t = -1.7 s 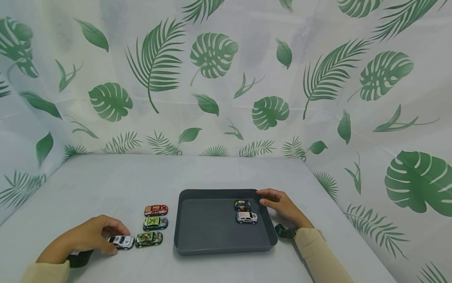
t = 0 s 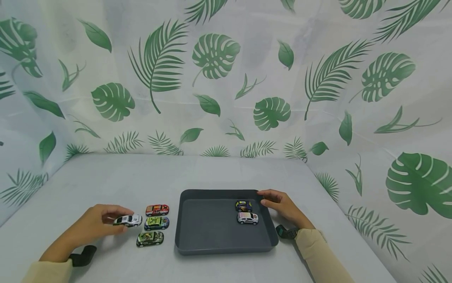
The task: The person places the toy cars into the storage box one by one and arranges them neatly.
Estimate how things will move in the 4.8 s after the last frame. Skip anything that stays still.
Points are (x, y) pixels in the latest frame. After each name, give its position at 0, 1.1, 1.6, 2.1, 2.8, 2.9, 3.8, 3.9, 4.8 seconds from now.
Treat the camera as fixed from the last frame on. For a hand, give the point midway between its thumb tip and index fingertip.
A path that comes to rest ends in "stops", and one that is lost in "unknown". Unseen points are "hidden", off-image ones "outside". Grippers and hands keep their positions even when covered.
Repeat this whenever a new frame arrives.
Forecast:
white and dark green toy police car: (128, 220) (136, 213) (142, 212) (150, 211) (160, 210) (162, 210) (179, 212) (180, 213) (200, 222)
left hand: (139, 220) (147, 213) (154, 212) (163, 212) (172, 210) (173, 210) (191, 214) (192, 214) (212, 223)

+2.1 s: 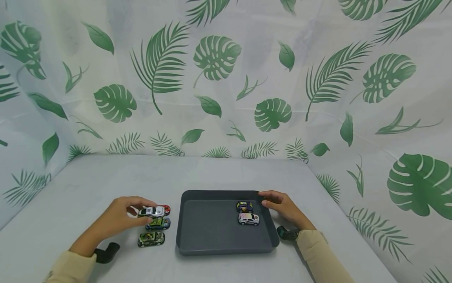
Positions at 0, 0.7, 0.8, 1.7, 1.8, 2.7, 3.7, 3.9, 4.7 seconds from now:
white and dark green toy police car: (151, 211) (161, 210) (163, 210) (180, 212) (181, 213) (201, 223) (228, 227) (231, 227) (245, 228)
left hand: (164, 212) (173, 211) (174, 211) (192, 214) (193, 215) (213, 224) (240, 229) (242, 229) (255, 230)

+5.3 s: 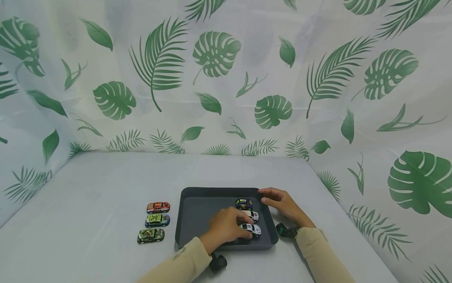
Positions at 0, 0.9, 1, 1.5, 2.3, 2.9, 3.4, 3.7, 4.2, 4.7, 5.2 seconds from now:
left hand: (260, 229) (260, 228) (260, 226) (254, 221) (209, 192) (172, 180) (165, 186) (163, 192) (164, 202) stops

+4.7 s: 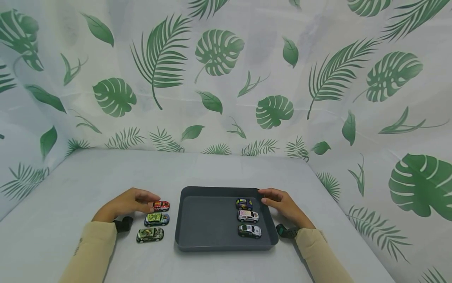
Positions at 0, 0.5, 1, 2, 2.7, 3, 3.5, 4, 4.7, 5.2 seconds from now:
red and orange toy car: (158, 206) (158, 206) (157, 197) (162, 190) (172, 191) (176, 192) (184, 196) (195, 194) (209, 191) (217, 192)
left hand: (164, 205) (165, 205) (164, 196) (170, 189) (179, 190) (183, 192) (191, 196) (201, 194) (214, 190) (222, 192)

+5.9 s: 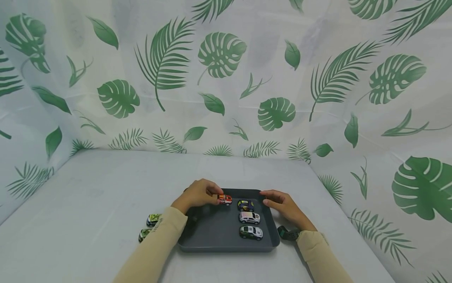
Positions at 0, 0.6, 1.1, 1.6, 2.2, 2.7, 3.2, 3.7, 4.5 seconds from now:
left hand: (228, 198) (228, 204) (227, 204) (226, 201) (217, 202) (202, 202) (188, 204) (176, 207) (167, 218)

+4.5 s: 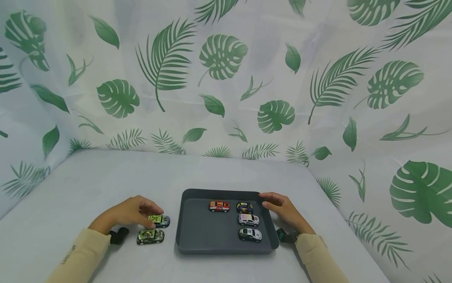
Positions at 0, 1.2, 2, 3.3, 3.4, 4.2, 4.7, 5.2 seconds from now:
lime green and blue toy car: (157, 221) (160, 210) (168, 203) (194, 205) (196, 204) (208, 204) (218, 207) (221, 211)
left hand: (166, 220) (170, 211) (179, 203) (203, 205) (205, 204) (216, 204) (224, 208) (228, 212)

